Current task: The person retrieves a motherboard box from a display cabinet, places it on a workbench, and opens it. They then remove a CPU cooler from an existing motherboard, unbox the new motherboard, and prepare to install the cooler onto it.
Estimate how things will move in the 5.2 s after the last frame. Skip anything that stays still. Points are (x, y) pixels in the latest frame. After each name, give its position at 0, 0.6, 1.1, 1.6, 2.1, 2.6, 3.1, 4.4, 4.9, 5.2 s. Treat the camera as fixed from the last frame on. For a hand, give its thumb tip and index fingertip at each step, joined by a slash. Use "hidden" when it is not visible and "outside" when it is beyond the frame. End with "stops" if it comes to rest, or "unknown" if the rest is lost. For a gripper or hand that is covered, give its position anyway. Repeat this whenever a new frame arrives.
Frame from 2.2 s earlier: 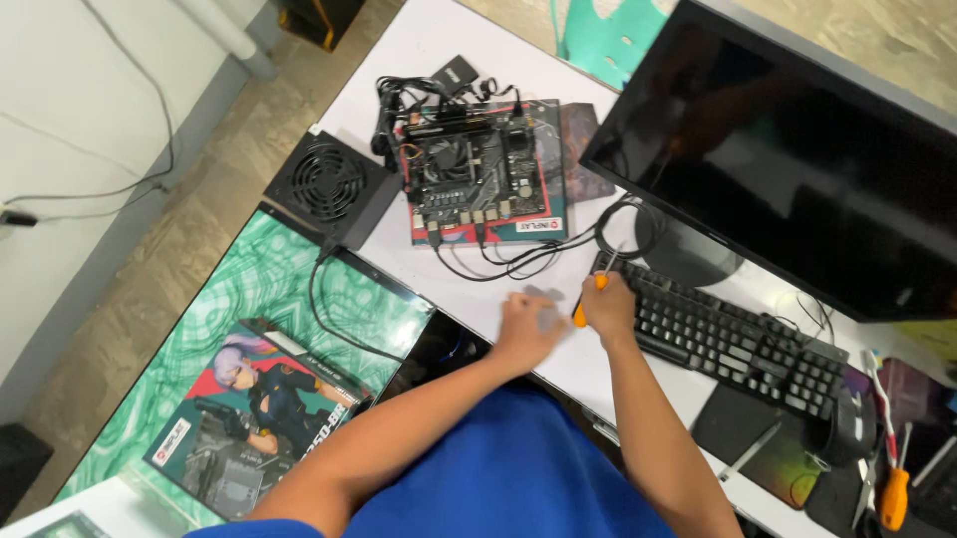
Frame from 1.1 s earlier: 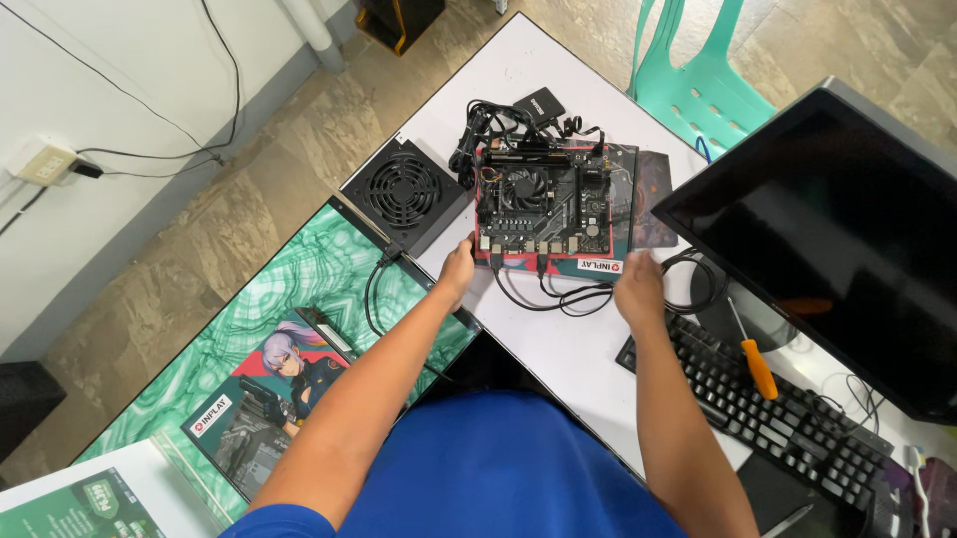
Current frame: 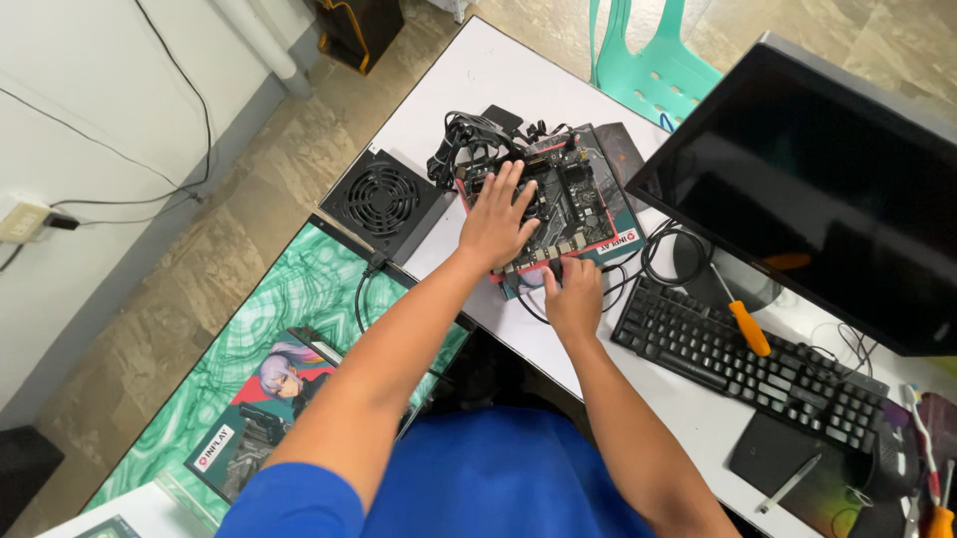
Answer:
thin black USB cable: (610, 293) (615, 290) (611, 292) (598, 281) (585, 307) stops
thick black video cable: (529, 309) (529, 309) (529, 309) (529, 309) (507, 276) (514, 290) (537, 298) stops
left hand: (537, 222)/(529, 181) (549, 221)/(549, 180) (547, 218)/(548, 179) (547, 220)/(547, 178) (547, 215)/(531, 168) (549, 216)/(534, 168) (550, 223)/(535, 173) (554, 208)/(533, 172) stops
right hand: (545, 270)/(561, 264) (565, 282)/(573, 282) (544, 266)/(560, 264) (586, 283)/(605, 280) (500, 283)/(520, 277) (515, 304)/(532, 301) (546, 253)/(562, 265) (587, 156)/(592, 147) (577, 143)/(580, 141) (579, 137)/(580, 140)

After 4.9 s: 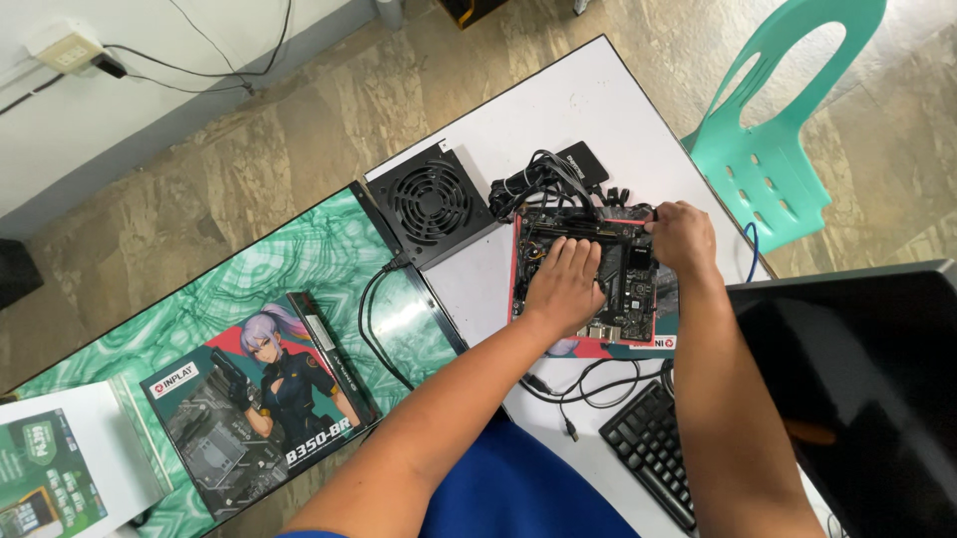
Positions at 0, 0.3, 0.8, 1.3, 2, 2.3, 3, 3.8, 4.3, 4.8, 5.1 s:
black SSD with white label: (580, 166) (580, 166) (596, 164) (618, 174) stops
coiled black SATA cable: (619, 197) (620, 197) (653, 176) (624, 164) (577, 144) (577, 144) hidden hidden hidden hidden hidden
left hand: (596, 285)/(593, 241) (596, 287)/(592, 243) (596, 285)/(594, 242) (601, 284)/(599, 240) (607, 286)/(601, 240) (607, 286)/(601, 241) (610, 269)/(597, 241) (611, 268)/(599, 243) (610, 268)/(596, 242) (616, 265)/(591, 232) (543, 238)/(543, 227)
right hand: (648, 223)/(652, 222) (654, 221)/(653, 224) (680, 197)/(676, 196) (655, 205)/(649, 202) (612, 207)/(615, 193) (594, 214)/(603, 203) (588, 219)/(609, 211) (607, 222)/(607, 211) (599, 215)/(606, 203) (634, 215)/(635, 203) (645, 221)/(653, 214)

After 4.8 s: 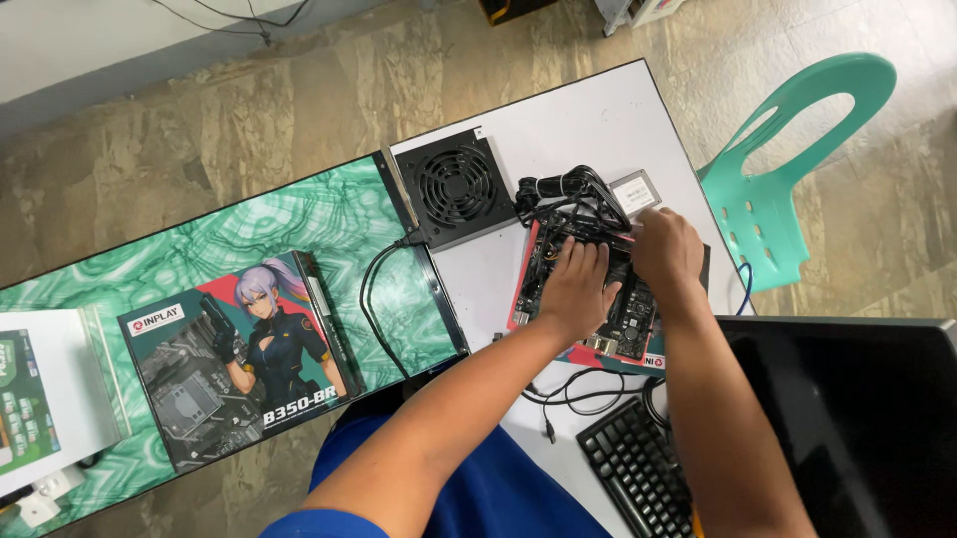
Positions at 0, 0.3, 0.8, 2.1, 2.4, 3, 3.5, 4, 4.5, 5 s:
black and yellow RAM stick: hidden hidden (585, 235) (585, 235) (585, 235) (587, 231) (589, 230) (643, 391) (639, 433) (637, 444)
left hand: (616, 279)/(597, 244) (553, 242)/(554, 231) (531, 220)/(528, 217) (536, 211)/(527, 209) (535, 211)/(523, 215) (575, 280)/(571, 254) (580, 291)/(587, 260) (476, 289)/(480, 280) (498, 312)/(500, 307) (496, 302)/(497, 296)
right hand: (638, 236)/(641, 224) (645, 244)/(653, 238) (628, 252)/(642, 247) (626, 245)/(637, 240) (625, 243)/(636, 238) (585, 231)/(579, 224) (585, 225)/(578, 217) (657, 378)/(665, 360) (656, 424)/(658, 418) (653, 436)/(673, 433)

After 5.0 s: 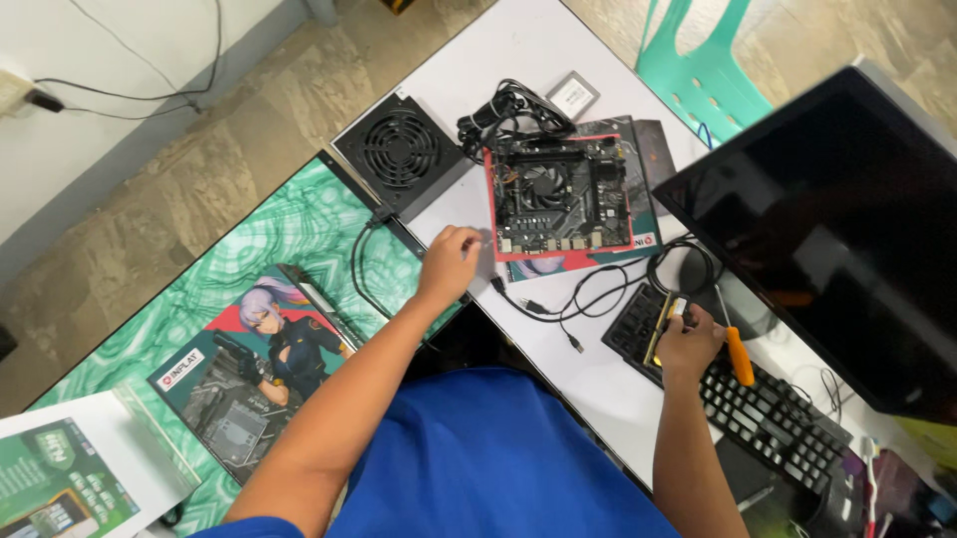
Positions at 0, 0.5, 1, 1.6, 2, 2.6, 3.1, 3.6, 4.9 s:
black motherboard with CPU cooler: (558, 196) (558, 196) (564, 194) (569, 199) (572, 198) (560, 194) (554, 192) (555, 188) (555, 176)
left hand: (478, 246)/(477, 240) (495, 235)/(491, 224) (544, 195)/(570, 167) (571, 208)/(584, 180) (573, 209)/(582, 183) (578, 215)/(573, 183) (548, 222)/(558, 179) (564, 198)/(573, 175) (571, 182)/(582, 174)
right hand: (675, 319)/(693, 309) (638, 296)/(668, 276) (495, 223)/(510, 222) (500, 234)/(510, 233) (506, 233)/(515, 237) (491, 247)/(507, 231) (575, 268)/(615, 261) (487, 225)/(502, 229) (463, 217)/(478, 209)

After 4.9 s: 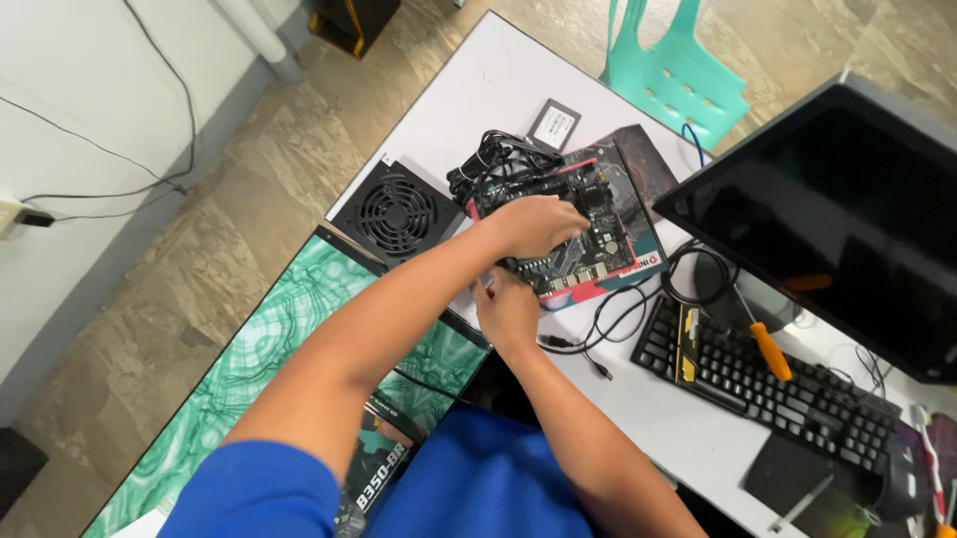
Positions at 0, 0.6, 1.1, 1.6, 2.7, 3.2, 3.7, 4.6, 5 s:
black SSD with white label: (555, 126) (555, 126) (547, 113) (537, 115) stops
bundle of black power cables: (498, 163) (494, 145) (476, 139) stops
Inplay B350-BR motherboard box: (366, 456) (366, 456) (366, 456) (366, 456) (323, 406) (340, 397) (290, 514) (334, 423) (331, 429)
brown cardboard insert flap: hidden hidden hidden hidden hidden hidden outside (312, 451) (266, 482)
left hand: (573, 228)/(581, 216) (433, 141)/(441, 148) (444, 183)/(438, 163) (409, 233)/(392, 202) (331, 486)/(320, 493) (333, 493)/(327, 488) (149, 527)/outside (148, 327)/(42, 305) (330, 502)/(294, 461)
right hand: (472, 281)/(485, 269) (544, 157)/(543, 130) (521, 144)/(514, 129) (538, 260)/(552, 199) (405, 388)/(404, 358) (426, 374)/(436, 383) (292, 314)/(283, 296) (410, 438)/(385, 404) (378, 414)/(355, 402)

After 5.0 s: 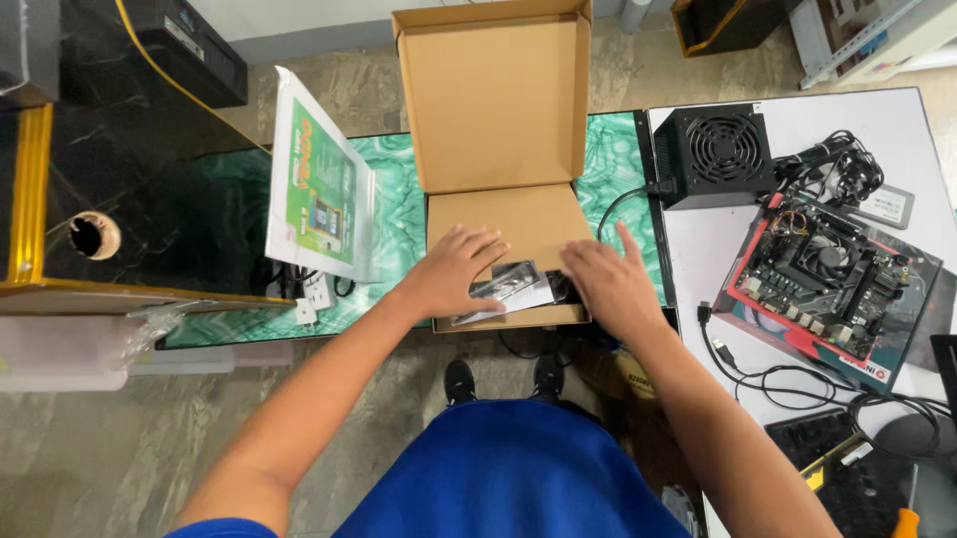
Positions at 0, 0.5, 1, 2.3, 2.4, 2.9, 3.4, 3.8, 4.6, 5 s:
brown cardboard insert flap: (508, 227) (508, 186) (515, 186) (512, 212) (512, 212) (515, 210) (516, 206) (516, 207) (519, 198) (521, 199)
cable in clear plastic bag: hidden (474, 265) (485, 256) (637, 272) stops
white leaflet with metal I/O shield: (505, 291) (505, 291) (505, 291) (495, 270) (497, 273) (498, 269) (494, 266) (491, 265) (500, 249) (508, 227)
motherboard in anti-static bag: hidden (516, 221) (516, 221) (537, 273) (532, 280) (522, 281) (520, 281) (518, 280) (515, 276) (517, 266)
left hand: (498, 290)/(506, 241) (471, 192)/(471, 185) (468, 195)/(464, 187) (480, 253)/(482, 248) (478, 257)/(484, 248) (468, 245)/(501, 230) (467, 233)/(503, 222) (464, 231)/(502, 222) stops
right hand: (570, 275)/(566, 251) (507, 292)/(504, 262) (512, 263)/(522, 259) (545, 282)/(570, 268) (547, 280)/(565, 271) (531, 267)/(564, 264) (539, 268)/(573, 257) (536, 267)/(548, 269) (562, 251)/(566, 239) (582, 254)/(585, 246)

